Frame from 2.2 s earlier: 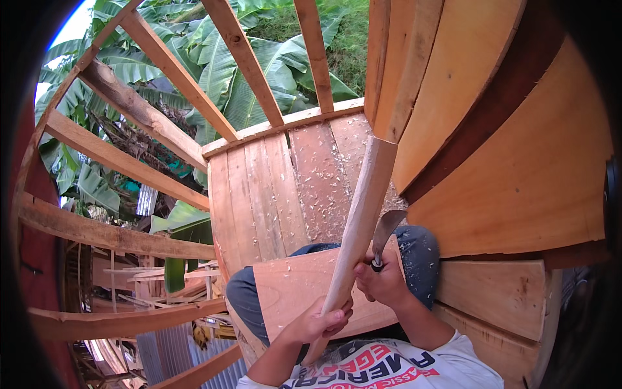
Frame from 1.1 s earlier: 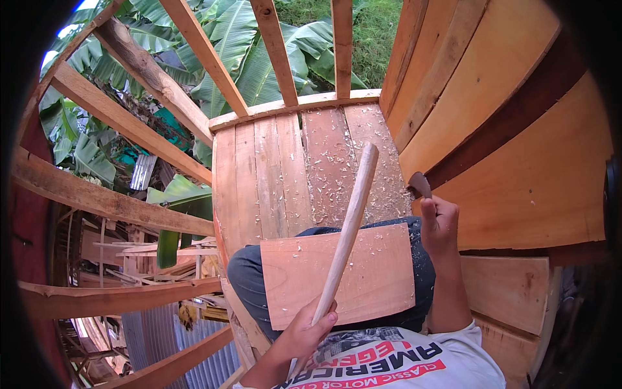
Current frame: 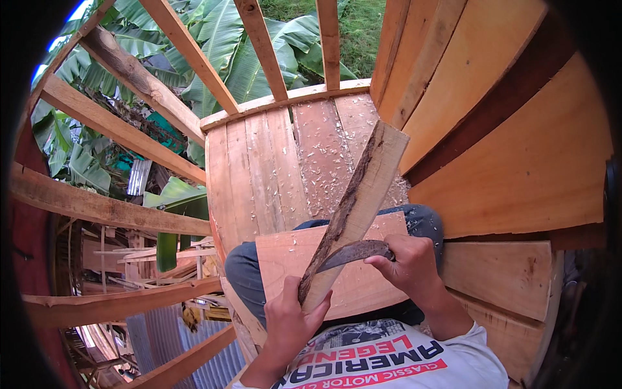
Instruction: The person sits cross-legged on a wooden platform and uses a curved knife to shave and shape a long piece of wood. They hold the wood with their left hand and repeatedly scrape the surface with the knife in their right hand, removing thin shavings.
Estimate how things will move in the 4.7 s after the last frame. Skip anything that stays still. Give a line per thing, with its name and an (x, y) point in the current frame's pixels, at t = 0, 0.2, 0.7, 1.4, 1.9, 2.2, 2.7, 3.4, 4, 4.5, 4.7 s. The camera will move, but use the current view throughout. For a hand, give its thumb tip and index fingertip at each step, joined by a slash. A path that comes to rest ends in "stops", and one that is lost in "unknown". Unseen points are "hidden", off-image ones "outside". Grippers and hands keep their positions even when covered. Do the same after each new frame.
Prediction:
long piece of wood with bark edge: (354, 214) (355, 212) (346, 206) (342, 204) (341, 204) (344, 202) (345, 203) (350, 200) (343, 204) (348, 209) (345, 209)
curved knife: (363, 250) (365, 246) (346, 258) (345, 248) (344, 248) (369, 214) (365, 222) (364, 229) (389, 181) (365, 242) (370, 231)
left hand: (329, 295)/(304, 286) (331, 293)/(306, 285) (330, 289)/(303, 278) (328, 287)/(305, 277) (331, 285)/(305, 273) (337, 287)/(310, 274) (339, 287)/(314, 273) (344, 285)/(320, 268) (339, 289)/(316, 276) (341, 292)/(316, 278) (333, 292)/(311, 281)
right hand: (362, 261)/(395, 256) (361, 260)/(393, 255) (347, 268)/(376, 259) (349, 252)/(377, 245) (353, 241)/(380, 237) (364, 226)/(389, 226) (358, 238)/(374, 236) (357, 245)/(381, 236) (386, 202)/(396, 215) (366, 252)/(379, 251) (371, 240)/(391, 240)

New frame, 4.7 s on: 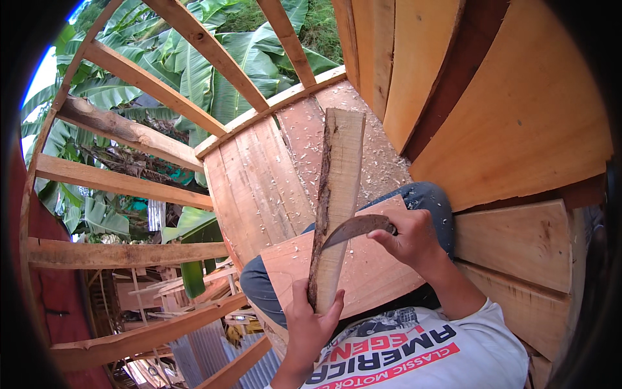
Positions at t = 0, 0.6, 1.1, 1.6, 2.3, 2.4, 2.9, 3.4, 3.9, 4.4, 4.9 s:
long piece of wood with bark edge: (336, 207) (341, 212) (341, 211) (323, 233) (341, 244) (327, 237) (340, 242) (339, 232) (350, 242) (334, 239) (337, 237)
curved knife: (364, 225) (364, 234) (371, 215) (367, 208) (386, 175) (364, 206) (395, 179) (363, 241) (373, 240) (348, 273) (344, 272)
left hand: (340, 292)/(315, 285) (343, 292)/(320, 283) (344, 294)/(319, 285) (335, 303)/(313, 297) (342, 317)/(321, 310) (340, 312)/(318, 307) (346, 320)/(322, 312) (349, 316)/(330, 307) (352, 326)/(338, 312) (346, 318)/(327, 312) (346, 315)/(329, 308)
right hand: (364, 236)/(391, 229) (362, 244)/(387, 236) (369, 226)/(399, 219) (366, 219)/(390, 221) (385, 189)/(403, 197) (362, 219)/(382, 221) (391, 192)/(411, 202) (364, 241)/(395, 235) (371, 251)/(405, 238) (350, 284)/(382, 262) (345, 278)/(372, 260)

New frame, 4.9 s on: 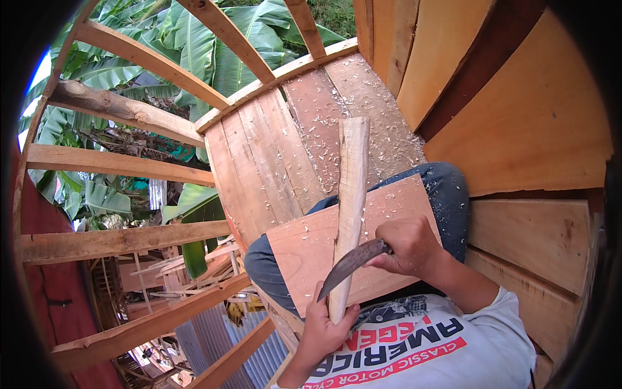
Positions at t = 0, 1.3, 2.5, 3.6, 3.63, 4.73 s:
curved knife: (359, 256) (403, 165) (367, 250) (378, 231) (378, 229) (411, 198)
right hand: (360, 263)/(388, 243) (387, 190)/(400, 196) (367, 262)/(398, 246) (376, 241)/(408, 230) (376, 239)/(409, 228) (412, 206)/(430, 206)

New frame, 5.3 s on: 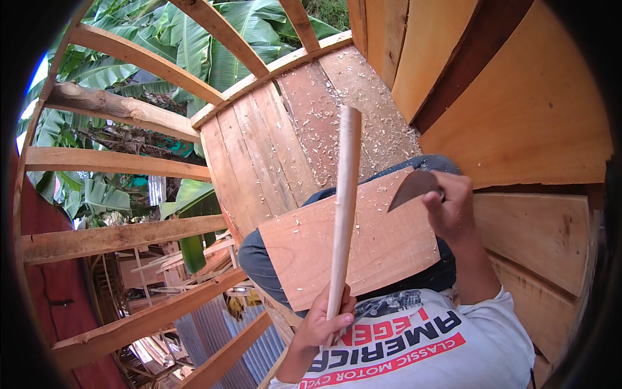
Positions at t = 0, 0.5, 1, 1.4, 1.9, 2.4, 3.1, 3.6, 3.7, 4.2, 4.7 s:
long piece of wood with bark edge: (344, 219) (346, 205) (357, 212) (355, 213) (352, 212) (342, 210) (347, 214) (360, 213) (351, 207) (356, 199) (363, 210)
curved knife: (418, 184) (357, 240) (368, 210) (369, 204) (363, 208) (361, 200) (360, 230) (358, 254) (379, 186) (372, 241) (390, 198)
left hand: (352, 316)/(349, 299) (351, 289)/(351, 278) (352, 300)/(345, 290) (347, 303)/(341, 293) (345, 299)/(336, 291) (340, 291)/(324, 278) (342, 294)/(325, 280) (350, 296)/(335, 283) (348, 293)/(332, 280) (347, 285)/(321, 274) (344, 296)/(320, 283)
right hand: (413, 194)/(425, 192) (357, 251)/(385, 233) (364, 223)/(399, 212) (358, 226)/(394, 216) (354, 235)/(391, 224) (356, 232)/(391, 223) (358, 229)/(386, 220) (362, 244)/(386, 226) (371, 220)/(394, 212) (368, 251)/(395, 237) (386, 211)/(413, 206)

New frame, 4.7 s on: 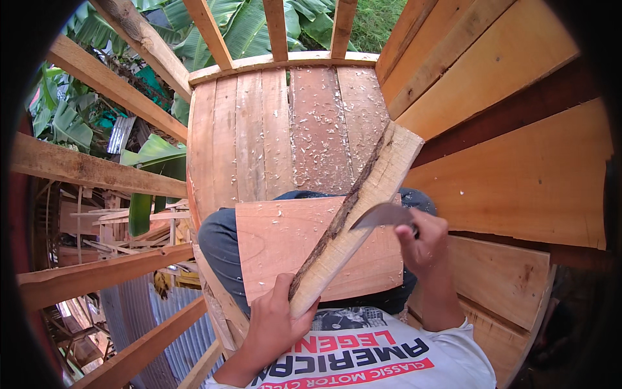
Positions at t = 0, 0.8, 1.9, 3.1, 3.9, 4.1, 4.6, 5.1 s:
long piece of wood with bark edge: (354, 218) (328, 213) (330, 207) (340, 210) (341, 209) (339, 208) (343, 207) (341, 213)
curved knife: (389, 214) (348, 224) (336, 243) (338, 244) (359, 204) (361, 196) (352, 227) (346, 231)
left hand: (314, 298)/(293, 280) (297, 294)/(280, 275) (306, 289)/(290, 269) (315, 288)/(300, 270) (318, 287)/(302, 267) (316, 288)/(301, 270) (319, 287)/(304, 267) (321, 291)/(306, 273)
right hand: (386, 223)/(404, 227) (344, 232)/(379, 230) (340, 235)/(372, 228) (359, 223)/(379, 224) (353, 225)/(379, 224) (355, 214)/(381, 215) (357, 221)/(381, 218) (365, 205)/(383, 207)

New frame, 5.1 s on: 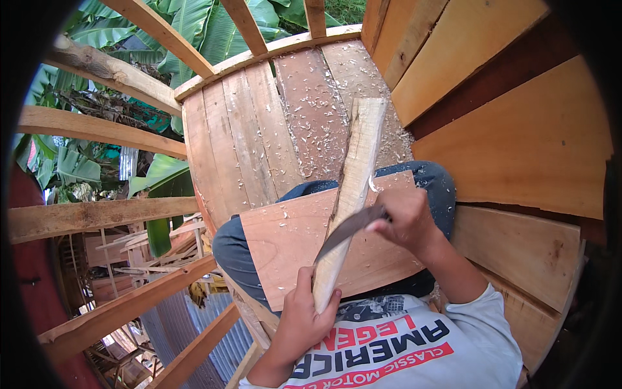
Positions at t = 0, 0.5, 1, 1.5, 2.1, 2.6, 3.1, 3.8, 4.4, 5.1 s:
long piece of wood with bark edge: (349, 203) (338, 198) (338, 196) (334, 204) (347, 199) (333, 195) (328, 197) (326, 191) (333, 200) (288, 221)
curved knife: (357, 222) (355, 180) (350, 220) (358, 200) (411, 147) (357, 184) (408, 152) (357, 191) (367, 198) (358, 172)
left hand: (339, 289)/(323, 272) (334, 289)/(318, 273) (326, 295)/(314, 274) (320, 296)/(309, 274) (322, 290)/(312, 273) (312, 288)/(302, 267) (311, 287)/(297, 266) (301, 287)/(280, 269) (306, 304)/(283, 283) (294, 298)/(271, 288)
right hand: (372, 192)/(394, 188) (365, 204)/(376, 202) (391, 243)/(379, 245) (388, 241)/(385, 246) (400, 213)/(394, 220) (377, 235)/(375, 243) (396, 214)/(399, 202) (360, 213)/(374, 210) (364, 209)/(378, 195) (369, 185)/(392, 190)

